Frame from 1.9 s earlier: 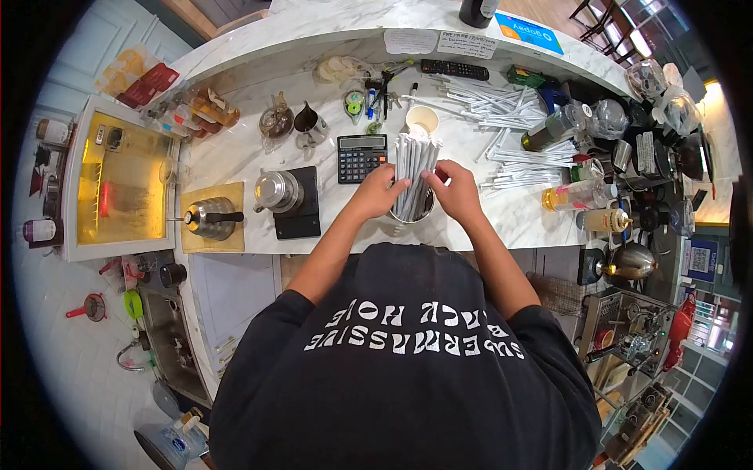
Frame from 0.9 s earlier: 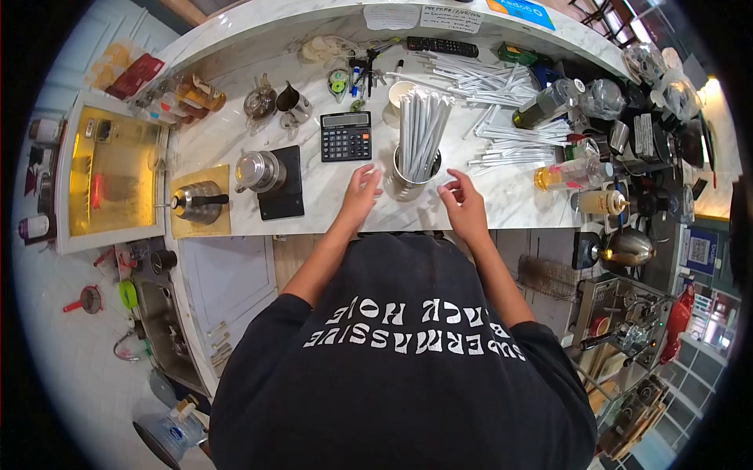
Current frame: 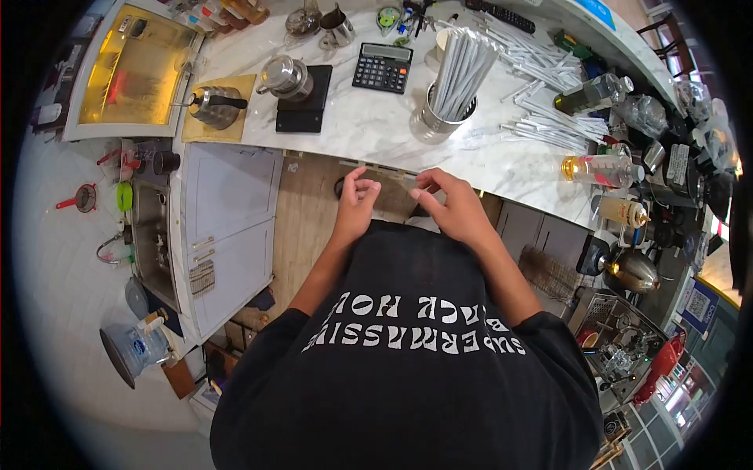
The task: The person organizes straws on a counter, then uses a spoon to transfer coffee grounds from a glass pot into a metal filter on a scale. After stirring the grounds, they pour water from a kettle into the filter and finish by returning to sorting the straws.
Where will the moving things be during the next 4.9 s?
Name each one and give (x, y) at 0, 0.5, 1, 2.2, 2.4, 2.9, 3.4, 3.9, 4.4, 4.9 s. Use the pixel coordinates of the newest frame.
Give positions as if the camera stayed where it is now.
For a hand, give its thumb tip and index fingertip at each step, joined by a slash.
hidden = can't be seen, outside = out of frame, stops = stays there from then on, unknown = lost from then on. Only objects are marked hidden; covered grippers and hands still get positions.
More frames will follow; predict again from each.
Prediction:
round metal filter lid: (280, 73) (280, 73) (279, 71) (351, 119) stops
thin metal stirring spoon: hidden hidden hidden hidden hidden hidden (344, 13) (337, 9) (298, 40) (277, 68)
left hand: (376, 182)/(364, 165) (308, 140)/(309, 127) (243, 129)/(247, 120) (254, 112)/(259, 107) (257, 104)/(261, 99) (257, 98)/(259, 94) (257, 111)/(257, 108) (263, 109)/(263, 106) (265, 94)/(264, 88) (264, 86)/(269, 91)
right hand: (416, 192)/(420, 176) (314, 137)/(329, 122) (264, 89)/(271, 58) (341, 132)/(351, 107) (343, 129)/(351, 104) (334, 52)/(347, 41) (333, 11)/(341, 6) (330, 13)/(332, 8) (321, 39)/(318, 38) (286, 72)/(282, 62)

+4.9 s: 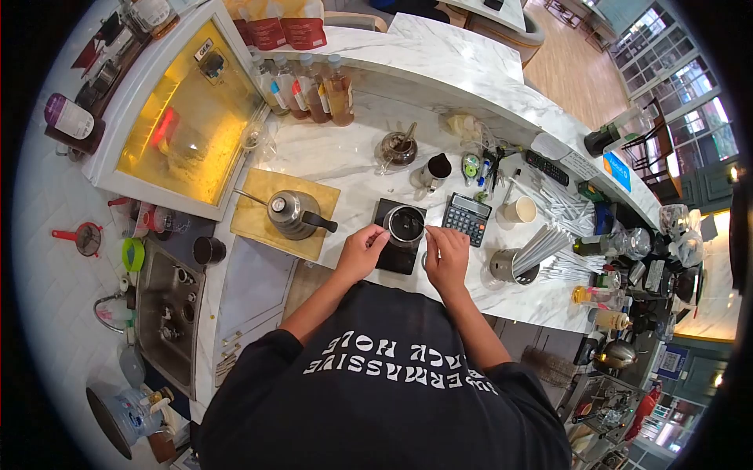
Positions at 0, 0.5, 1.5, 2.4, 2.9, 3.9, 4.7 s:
right hand: (428, 235)/(428, 226) (425, 240)/(425, 230) (424, 250)/(420, 237) (434, 244)/(421, 229) (438, 245)/(428, 231) (431, 244)/(423, 229) (432, 248)/(427, 232)

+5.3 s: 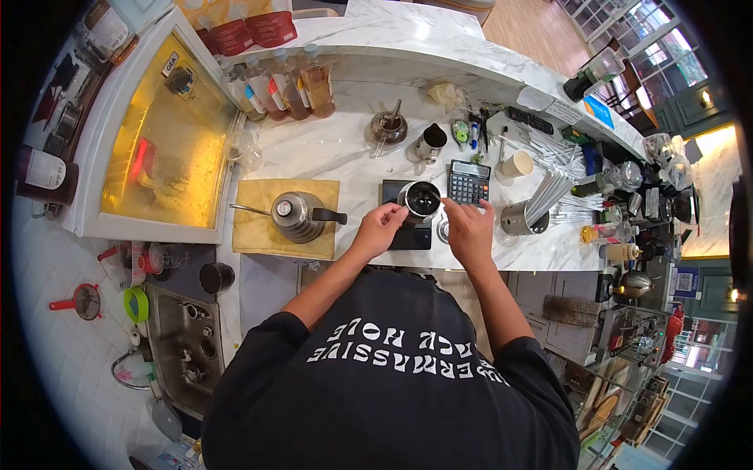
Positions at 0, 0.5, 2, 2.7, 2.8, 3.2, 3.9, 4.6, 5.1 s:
thin metal stirring spoon: (434, 197) (442, 201) (450, 194) (447, 138) stops
glass pot of coffee grounds: (388, 128) (388, 128) (388, 128) (388, 128) (388, 128) (385, 131) (392, 153) (419, 220) (455, 244)
metal scooping spoon: (394, 113) (394, 113) (394, 113) (394, 113) (394, 113) (394, 113) (402, 132) (445, 227) (497, 270)
left hand: (405, 208)/(405, 213) (403, 209)/(404, 215) (404, 210)/(405, 214) (374, 153)/(367, 153) (380, 147)/(367, 146) (378, 141)/(376, 150) (358, 162)/(359, 178) (393, 244)/(376, 255) (430, 271)/(410, 283)
right hand: (449, 212)/(443, 199) (457, 215)/(451, 201) (465, 210)/(463, 199) (451, 135)/(452, 138) (449, 136)/(450, 138) (454, 145)/(459, 143) (461, 167)/(464, 154) (443, 242)/(442, 225) (490, 289)/(497, 279)

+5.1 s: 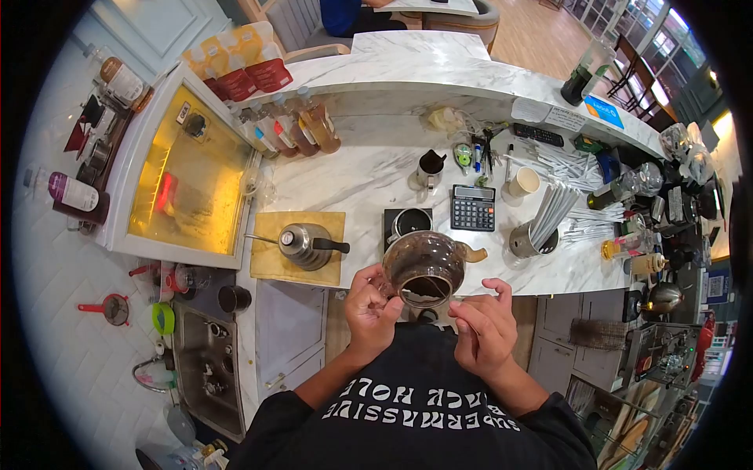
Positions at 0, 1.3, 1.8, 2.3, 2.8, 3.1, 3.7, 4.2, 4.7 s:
glass pot of coffee grounds: (424, 268) (453, 293) (422, 257) (377, 212) (362, 202) (369, 207) (350, 216) (358, 221) (338, 225)
metal scooping spoon: (439, 293) (482, 324) (457, 279) (448, 227) (440, 205) (365, 212) (340, 232) (378, 237) (436, 220)
left hand: (400, 295)/(383, 307) (438, 320)/(422, 334) (409, 284)/(397, 301) (362, 236)/(354, 253) (348, 225)/(340, 241) (350, 233)/(339, 246) (335, 245)/(323, 256) (346, 247)/(332, 260) (330, 251)/(322, 267)
right hand: (453, 313)/(452, 302) (499, 314)/(485, 310) (485, 274)/(470, 270) (485, 232)/(471, 226) (465, 232)/(458, 222) (406, 246)/(399, 235) (372, 257)/(360, 243) (414, 238)/(400, 234) (469, 227)/(458, 220)

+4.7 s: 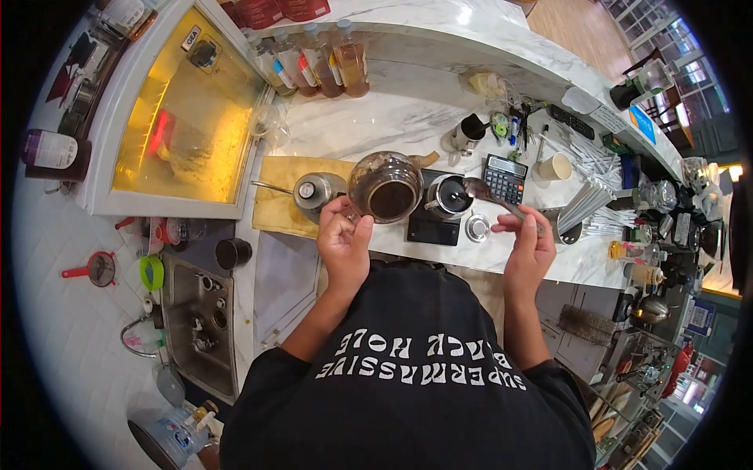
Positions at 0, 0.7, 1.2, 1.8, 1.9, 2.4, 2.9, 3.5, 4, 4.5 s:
glass pot of coffee grounds: (386, 187) (432, 204) (456, 207) (459, 204) (456, 200) (449, 189) (403, 175) (415, 178) (461, 203) (461, 200)
metal scooping spoon: (494, 199) (491, 228) (495, 244) (497, 238) (493, 233) (493, 206) (503, 184) (519, 186) (511, 225) (502, 234)
left hand: (369, 216)/(357, 233) (416, 235)/(402, 251) (442, 244)/(423, 256) (444, 239)/(429, 254) (442, 235)/(427, 251) (435, 214)/(423, 231) (391, 202)/(385, 220) (401, 207)/(394, 224) (445, 236)/(426, 247) (447, 236)/(428, 246)
right hand: (527, 214)/(515, 203) (527, 246)/(525, 240) (508, 258)/(509, 251) (514, 251)/(513, 243) (514, 237)/(506, 228) (527, 198)/(512, 195) (536, 185)/(523, 180) (551, 202)/(545, 192) (527, 233)/(528, 228) (511, 243)/(515, 234)

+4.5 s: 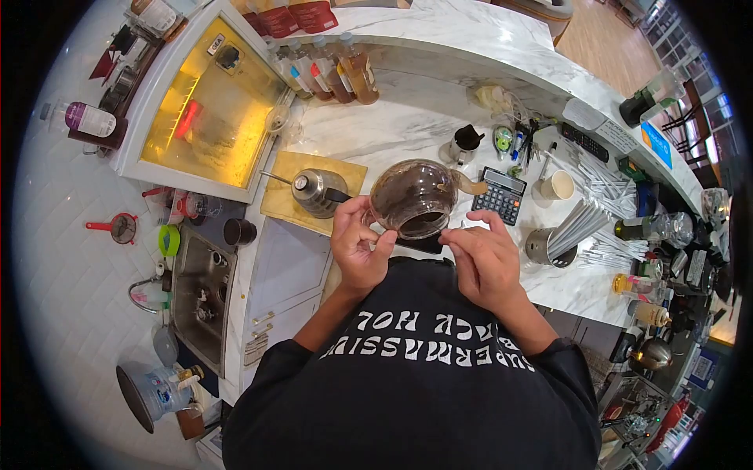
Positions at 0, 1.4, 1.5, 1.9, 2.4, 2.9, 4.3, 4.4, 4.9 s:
glass pot of coffee grounds: (413, 199) (399, 186) (391, 184) (378, 179) (401, 184) (402, 191) (391, 177) stops
metal scooping spoon: (437, 230) (441, 202) (449, 199) (447, 202) (432, 224) (426, 223) (449, 194) (459, 193) (456, 195)
left hand: (394, 230)/(377, 238) (386, 213)/(373, 226) (379, 209)/(368, 225) (366, 204)/(360, 219) (382, 213)/(372, 226) (384, 222)/(370, 234) (380, 204)/(372, 217) stops
right hand: (450, 242)/(447, 231) (478, 199)/(463, 195) (487, 198)/(473, 193) (462, 214)/(455, 204) (453, 232)/(445, 220) (444, 242)/(435, 228) (481, 200)/(469, 193) (491, 200)/(479, 193) (472, 217)/(467, 204)

